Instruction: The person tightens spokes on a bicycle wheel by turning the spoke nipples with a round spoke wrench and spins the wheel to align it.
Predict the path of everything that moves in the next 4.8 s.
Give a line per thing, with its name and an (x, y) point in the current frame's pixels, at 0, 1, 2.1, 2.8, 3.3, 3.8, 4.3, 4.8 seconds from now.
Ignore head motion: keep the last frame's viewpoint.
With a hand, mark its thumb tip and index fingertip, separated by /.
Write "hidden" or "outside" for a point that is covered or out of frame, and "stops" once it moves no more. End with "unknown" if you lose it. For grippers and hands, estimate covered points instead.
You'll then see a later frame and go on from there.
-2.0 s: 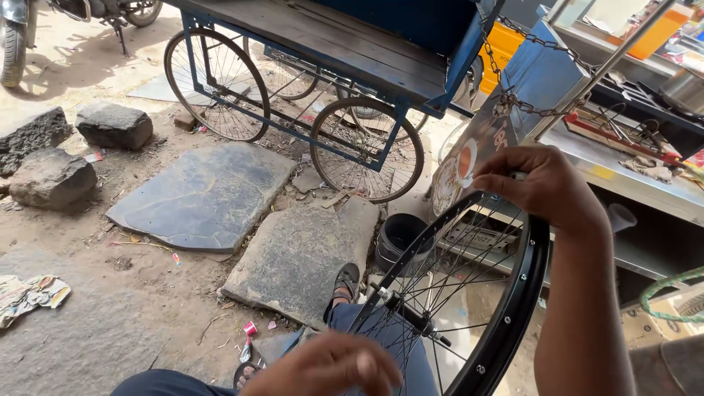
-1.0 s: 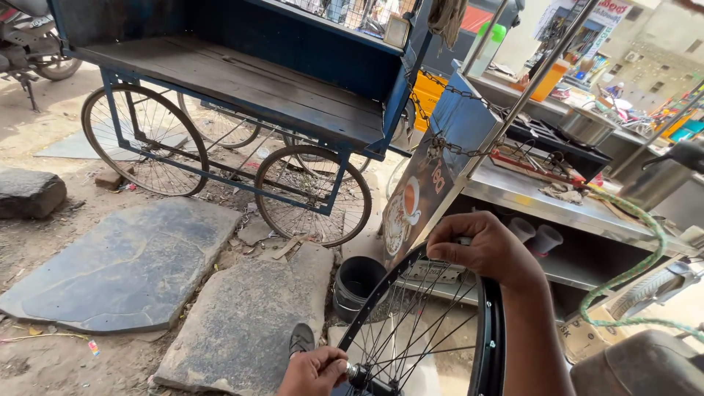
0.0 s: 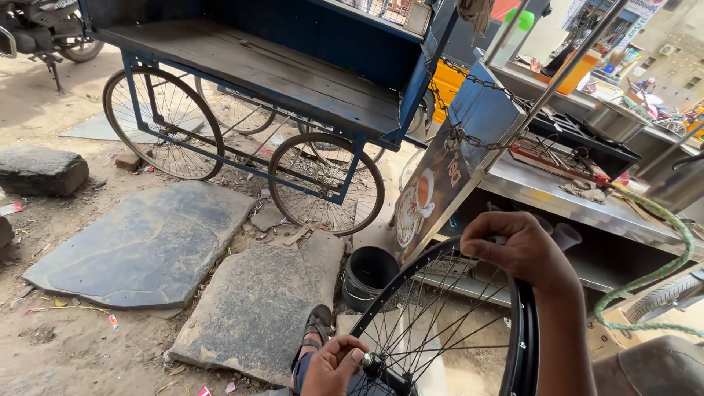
black spoked bicycle wheel: (393, 378) (389, 367) (368, 356) (358, 347) (335, 350) (307, 347) (277, 360) (276, 354)
round silver spoke wrench: (498, 240) (491, 229) (439, 203) (402, 194) hidden hidden hidden hidden
left hand: (353, 345)/(356, 341) (354, 340)/(356, 333) (323, 326)/(323, 321) (271, 312)/(276, 306) outside/(235, 322) (165, 369)/(169, 301) outside/(88, 350) outside
right hand: (465, 248)/(466, 244) (457, 241)/(461, 236) (403, 209)/(407, 206) (364, 188)/(368, 199) (302, 176)/(304, 182) (334, 342)/(337, 338) (317, 384)/outside (319, 379)/outside

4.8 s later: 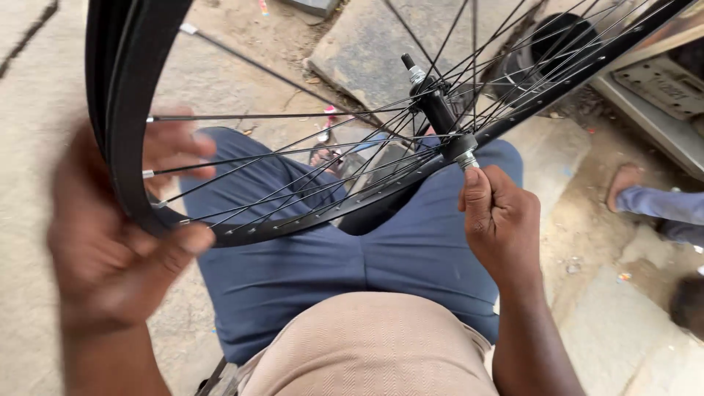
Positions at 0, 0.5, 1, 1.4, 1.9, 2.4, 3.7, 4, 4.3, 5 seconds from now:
black spoked bicycle wheel: (442, 116) (462, 113) (480, 96) (491, 99) (529, 93) (541, 106) (495, 113) (483, 104) (483, 113) (489, 120)
round silver spoke wrench: hidden hidden hidden hidden hidden (539, 198) (503, 214) (411, 257) (356, 206) (344, 156)
left hand: (213, 230)/(139, 121) (291, 228)/(273, 142) (281, 246)/(266, 214) (323, 243)/(316, 203) (338, 231)/(333, 205) (349, 232)/(342, 145) (316, 207)/(296, 151) (276, 182)/(234, 117) (278, 208)/(228, 158) (284, 228)/(244, 186)
right hand: (470, 169)/(466, 202) (506, 160)/(488, 192) (517, 145)/(497, 178) (533, 142)/(509, 174) (569, 142)/(537, 173) (570, 156)/(538, 183) (507, 187)/(499, 191) (406, 277)/(406, 247) (317, 243)/(351, 177) (310, 206)/(343, 149)

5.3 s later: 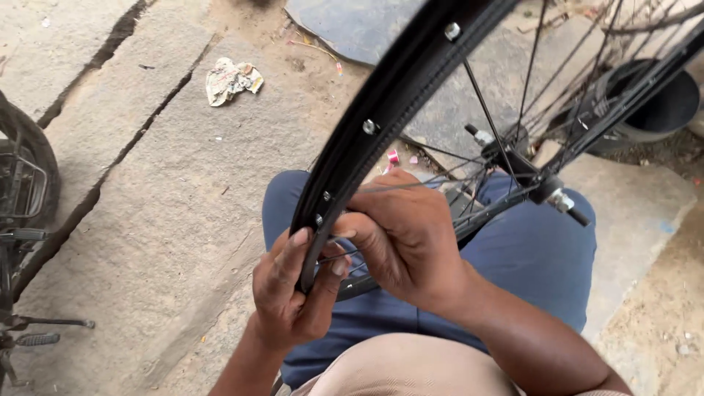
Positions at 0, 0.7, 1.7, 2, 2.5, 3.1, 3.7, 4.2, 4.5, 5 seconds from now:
black spoked bicycle wheel: (521, 172) (522, 164) (555, 153) (547, 156) (519, 142) (528, 166) (527, 168) (525, 164) (512, 154) (517, 153)
round silver spoke wrench: (374, 208) (334, 231) (380, 224) (374, 237) (354, 217) (350, 221) (327, 228) (345, 226) (381, 203) (341, 215)
left hand: (335, 258)/(304, 225) (328, 264)/(292, 231) (360, 251)/(337, 213) (356, 266)/(336, 227) (353, 268)/(313, 248) (335, 243)/(305, 208) (320, 253)/(293, 214) (350, 271)/(302, 244) (343, 244)/(307, 205) (337, 245)/(302, 206)
right hand: (335, 229)/(336, 209) (330, 274)/(343, 235) (369, 244)/(402, 177) (360, 272)/(372, 222) (345, 255)/(362, 222) (356, 253)/(348, 207) (323, 233)/(320, 204) (353, 260)/(353, 222) (377, 228)/(385, 204) (342, 232)/(355, 187)

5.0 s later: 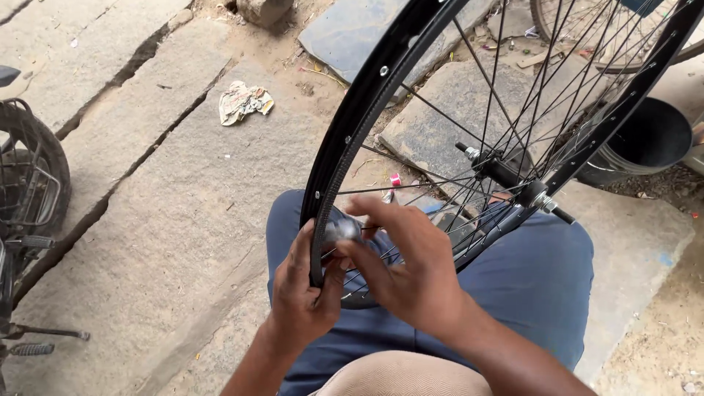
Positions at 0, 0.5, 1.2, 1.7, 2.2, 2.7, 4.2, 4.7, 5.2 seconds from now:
round silver spoke wrench: (342, 230) (343, 233) (352, 240) (365, 250) (380, 224) (321, 223) (333, 246) (343, 250) (381, 242)
left hand: (339, 262)/(308, 221) (338, 265)/(310, 225) (349, 267)/(320, 230) (366, 276)/(327, 243) (339, 255)/(313, 209) (326, 249)/(292, 205) (325, 276)/(299, 237) (337, 280)/(303, 244) (351, 273)/(317, 241)
right hand: (342, 246)/(356, 205) (350, 252)/(345, 228) (354, 248)/(362, 209) (359, 285)/(370, 250) (379, 247)/(392, 226) (335, 224)/(324, 216) (326, 275)/(330, 224) (343, 300)/(348, 255) (377, 275)/(392, 247)

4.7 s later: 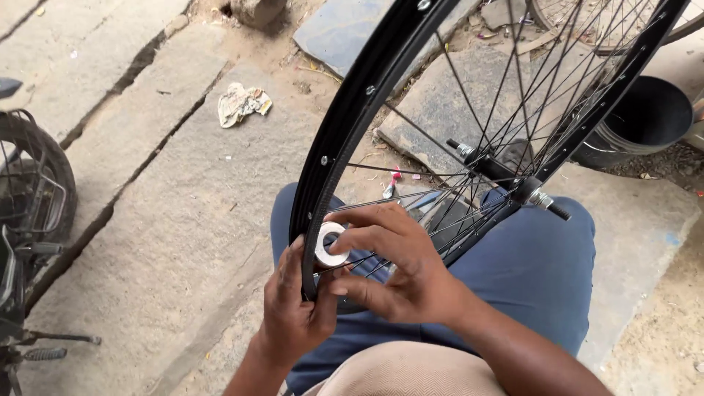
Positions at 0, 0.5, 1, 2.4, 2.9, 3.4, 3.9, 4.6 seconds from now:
black spoked bicycle wheel: (503, 176) (498, 157) (507, 166) (504, 160) (512, 194) (510, 181) (506, 176) (490, 176)
round silver spoke wrench: (332, 244) (370, 234) (337, 235) (346, 244) (381, 250) (367, 228) (356, 255) (369, 257)
left hand: (331, 276)/(294, 241) (346, 268)/(309, 237) (340, 262)/(306, 232) (341, 268)/(306, 236) (357, 286)/(316, 254) (332, 269)/(303, 244) (302, 282)/(315, 237) (325, 268)/(337, 254)
right hand: (334, 294)/(337, 249) (367, 267)/(380, 239) (347, 242)/(342, 226) (344, 257)/(352, 212) (370, 272)/(370, 234) (364, 253)/(377, 228) (356, 252)/(352, 239) (360, 252)/(359, 241)

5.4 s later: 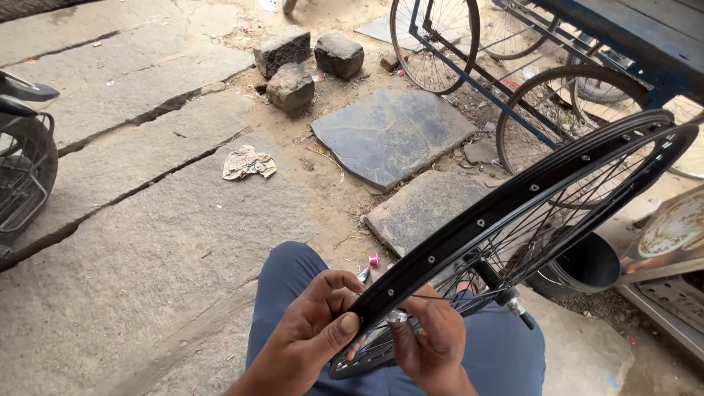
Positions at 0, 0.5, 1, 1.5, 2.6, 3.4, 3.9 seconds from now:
round silver spoke wrench: (396, 317) (381, 316) (365, 315) (359, 314) (409, 308) (363, 300) (369, 318)
left hand: (352, 316)/(362, 291) (336, 304)/(336, 262) (333, 312)/(331, 263) (332, 310)/(338, 261) (347, 332)/(328, 280) (356, 331)/(346, 286) (353, 343)/(346, 300)
right hand: (388, 309)/(394, 297) (366, 302)/(351, 295) (344, 348)/(352, 299) (348, 343)/(357, 296) (401, 337)/(420, 314) (372, 305)/(370, 292) (368, 353)/(377, 323)

